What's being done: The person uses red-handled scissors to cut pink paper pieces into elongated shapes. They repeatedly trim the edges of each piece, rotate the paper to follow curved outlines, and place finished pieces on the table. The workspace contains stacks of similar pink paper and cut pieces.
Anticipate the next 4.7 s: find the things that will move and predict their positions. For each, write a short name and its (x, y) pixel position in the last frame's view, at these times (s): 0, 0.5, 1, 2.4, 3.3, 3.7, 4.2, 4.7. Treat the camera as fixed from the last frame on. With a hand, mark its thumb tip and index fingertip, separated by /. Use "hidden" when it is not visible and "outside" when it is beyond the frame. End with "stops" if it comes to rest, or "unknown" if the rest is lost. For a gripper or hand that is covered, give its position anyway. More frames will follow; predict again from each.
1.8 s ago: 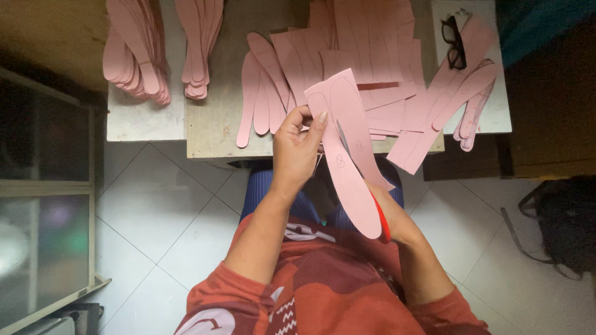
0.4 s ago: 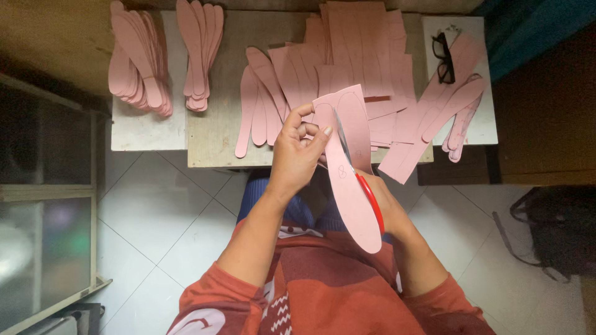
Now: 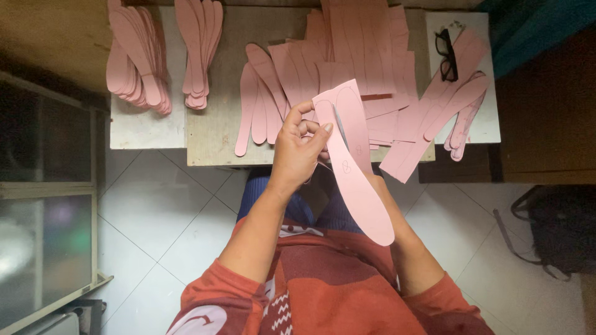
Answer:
red-handled scissors: (351, 160) (362, 165) (363, 166) (361, 172) (359, 168) (353, 165) (362, 156) (365, 162)
pink paper insole cutout: (346, 171) (355, 179) (358, 183) (354, 182) (350, 177) (341, 179) (350, 195) (345, 200)
pink paper strip with traced outline: (357, 132) (369, 137) (371, 137) (367, 138) (367, 136) (360, 137) (376, 134) (379, 139)
left hand: (330, 127)/(319, 106) (342, 136)/(329, 103) (344, 137)/(335, 101) (340, 133)/(334, 110) (341, 131)/(333, 106) (331, 120)/(330, 125) (346, 129)/(343, 134) (348, 132)/(348, 135)
right hand: (317, 141)/(314, 116) (346, 197)/(338, 162) (349, 198)/(341, 162) (345, 191)/(342, 161) (344, 186)/(345, 181) (347, 183)/(345, 182) (360, 167)/(347, 159) (362, 171)/(357, 184)

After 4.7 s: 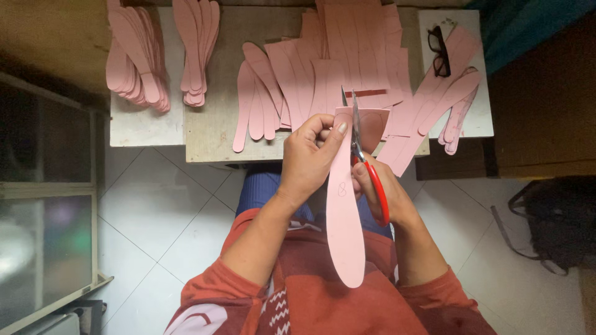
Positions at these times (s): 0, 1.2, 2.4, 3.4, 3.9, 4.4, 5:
red-handled scissors: (360, 155) (360, 158) (363, 161) (360, 150) (354, 147) (353, 144) (345, 143)
pink paper insole cutout: (342, 193) (332, 196) (325, 197) (286, 122) (283, 129) (272, 97) (268, 61)
pink paper strip with traced outline: (373, 132) (372, 141) (375, 146) (331, 104) (297, 103) (322, 119) (303, 75)
left hand: (343, 126)/(343, 129) (347, 134)/(347, 139) (346, 138)/(346, 136) (338, 133)/(341, 108) (338, 117)/(340, 107) (333, 105)/(329, 90) (321, 99)/(315, 81)
right hand: (357, 165)/(353, 178) (367, 168)/(348, 184) (374, 176)/(351, 184) (366, 157)/(347, 177) (361, 154)/(336, 170) (359, 148)/(342, 170) (354, 150)/(341, 173)

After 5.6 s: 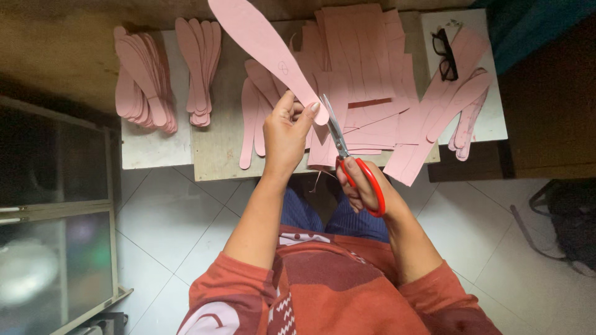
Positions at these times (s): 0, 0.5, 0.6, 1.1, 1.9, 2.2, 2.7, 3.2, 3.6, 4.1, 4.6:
red-handled scissors: (343, 153) (345, 149) (347, 145) (369, 115) (386, 123) (393, 132) (405, 143) (374, 172) (365, 187) (351, 198) (352, 200)
pink paper insole cutout: (276, 58) (289, 51) (289, 51) (278, 71) (283, 100) stops
pink paper strip with traced outline: (312, 107) (323, 103) (331, 105) (331, 105) (327, 108) (290, 109) (312, 110) (307, 151) (340, 190) (329, 182) (331, 181)
left hand: (316, 106)/(313, 97) (320, 101)/(319, 92) (317, 97)/(314, 87) (293, 102)/(270, 83) (348, 154)/(338, 132) (317, 136)/(319, 118) (345, 155)/(341, 135) (285, 116)/(281, 105) (327, 143)/(323, 123) (322, 137)/(315, 124) (322, 135)/(316, 122)
right hand: (350, 158)/(346, 183) (348, 150)/(348, 178) (349, 147)/(349, 174) (342, 130)/(371, 124) (349, 149)/(365, 140) (354, 152)/(370, 146) (358, 159)/(378, 157) (357, 192)/(363, 190) (365, 205)/(348, 185) (351, 215)/(340, 218) (351, 212)/(345, 222)

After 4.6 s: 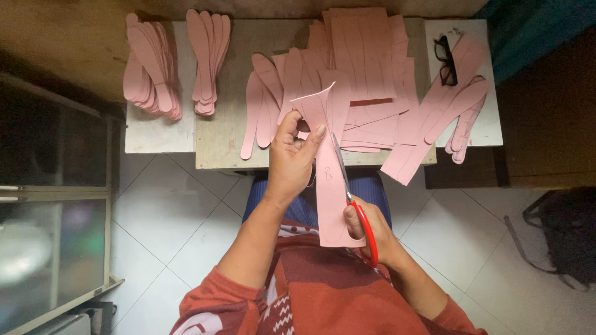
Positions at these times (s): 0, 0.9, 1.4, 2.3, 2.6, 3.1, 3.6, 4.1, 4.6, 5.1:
red-handled scissors: (349, 195) (360, 186) (361, 186) (359, 184) (360, 179) (361, 181) (362, 175) (367, 175) (365, 174) (373, 170)
pink paper strip with traced outline: (330, 173) (343, 181) (346, 182) (348, 198) (349, 200) (348, 199) (351, 208) (357, 212) (335, 210) (337, 213)
left hand: (323, 129)/(318, 116) (337, 152)/(328, 124) (341, 155)/(332, 125) (337, 141)/(332, 125) (341, 141)/(337, 125) (342, 141)/(339, 127) (347, 138)/(347, 138) (354, 141)/(354, 142) (352, 141)/(351, 142) (362, 147)/(360, 145)
right hand: (348, 207)/(341, 217) (349, 211)/(335, 186) (343, 212)/(333, 177) (339, 210)/(335, 179) (340, 203)/(332, 167) (341, 203)/(334, 169) (343, 194)/(340, 165) (346, 198)/(347, 155) (360, 186)/(347, 185) (375, 181)/(348, 178)

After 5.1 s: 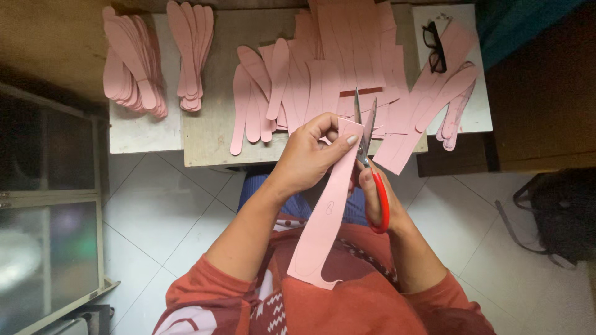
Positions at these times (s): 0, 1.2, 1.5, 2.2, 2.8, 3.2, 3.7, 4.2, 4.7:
red-handled scissors: (365, 161) (359, 155) (358, 161) (357, 165) (355, 169) (357, 168) (357, 170) (357, 178) (356, 179)
pink paper strip with traced outline: (330, 206) (281, 143) (276, 148) (269, 134) (274, 91) (280, 91) (286, 83) (301, 74) (308, 70)
left hand: (353, 138)/(351, 136) (345, 135)/(350, 132) (339, 138)/(348, 145) (334, 138)/(341, 139) (337, 136)/(324, 113) (343, 143)/(330, 120) (339, 143)/(321, 104) (336, 143)/(331, 119) (332, 139)/(324, 111)
right hand: (367, 172)/(341, 170) (364, 165)/(342, 182) (359, 172)/(336, 170) (363, 175)/(344, 188) (355, 179)/(339, 184) (363, 182)/(335, 165) (359, 183)/(344, 187) (352, 189)/(359, 200) (352, 189)/(359, 207)

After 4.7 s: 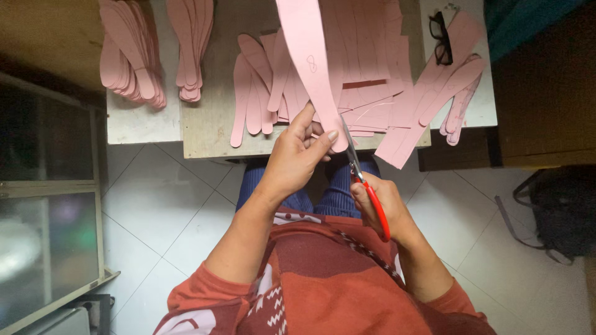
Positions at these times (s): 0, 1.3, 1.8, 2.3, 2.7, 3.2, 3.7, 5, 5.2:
red-handled scissors: (358, 173) (358, 177) (372, 166) (352, 171) (348, 177) (349, 178) (353, 178) (359, 168) (359, 168)
pink paper strip with traced outline: (311, 61) (315, 75) (323, 106) (324, 167) (330, 170) (331, 169) (332, 168) (332, 184) (331, 184)
left hand: (334, 133)/(327, 103) (336, 133)/(327, 111) (332, 130)/(327, 113) (321, 125)/(320, 115) (324, 129)/(323, 120) (328, 129)/(327, 121) (327, 127)/(324, 118) (339, 135)/(337, 131) (339, 135)/(337, 129)
right hand: (354, 183)/(360, 201) (352, 180)/(355, 197) (352, 182)/(353, 183) (348, 189)/(336, 179) (342, 189)/(331, 176) (346, 189)/(344, 195) (347, 184)/(350, 198) (357, 177)/(360, 197) (357, 177)/(356, 195)

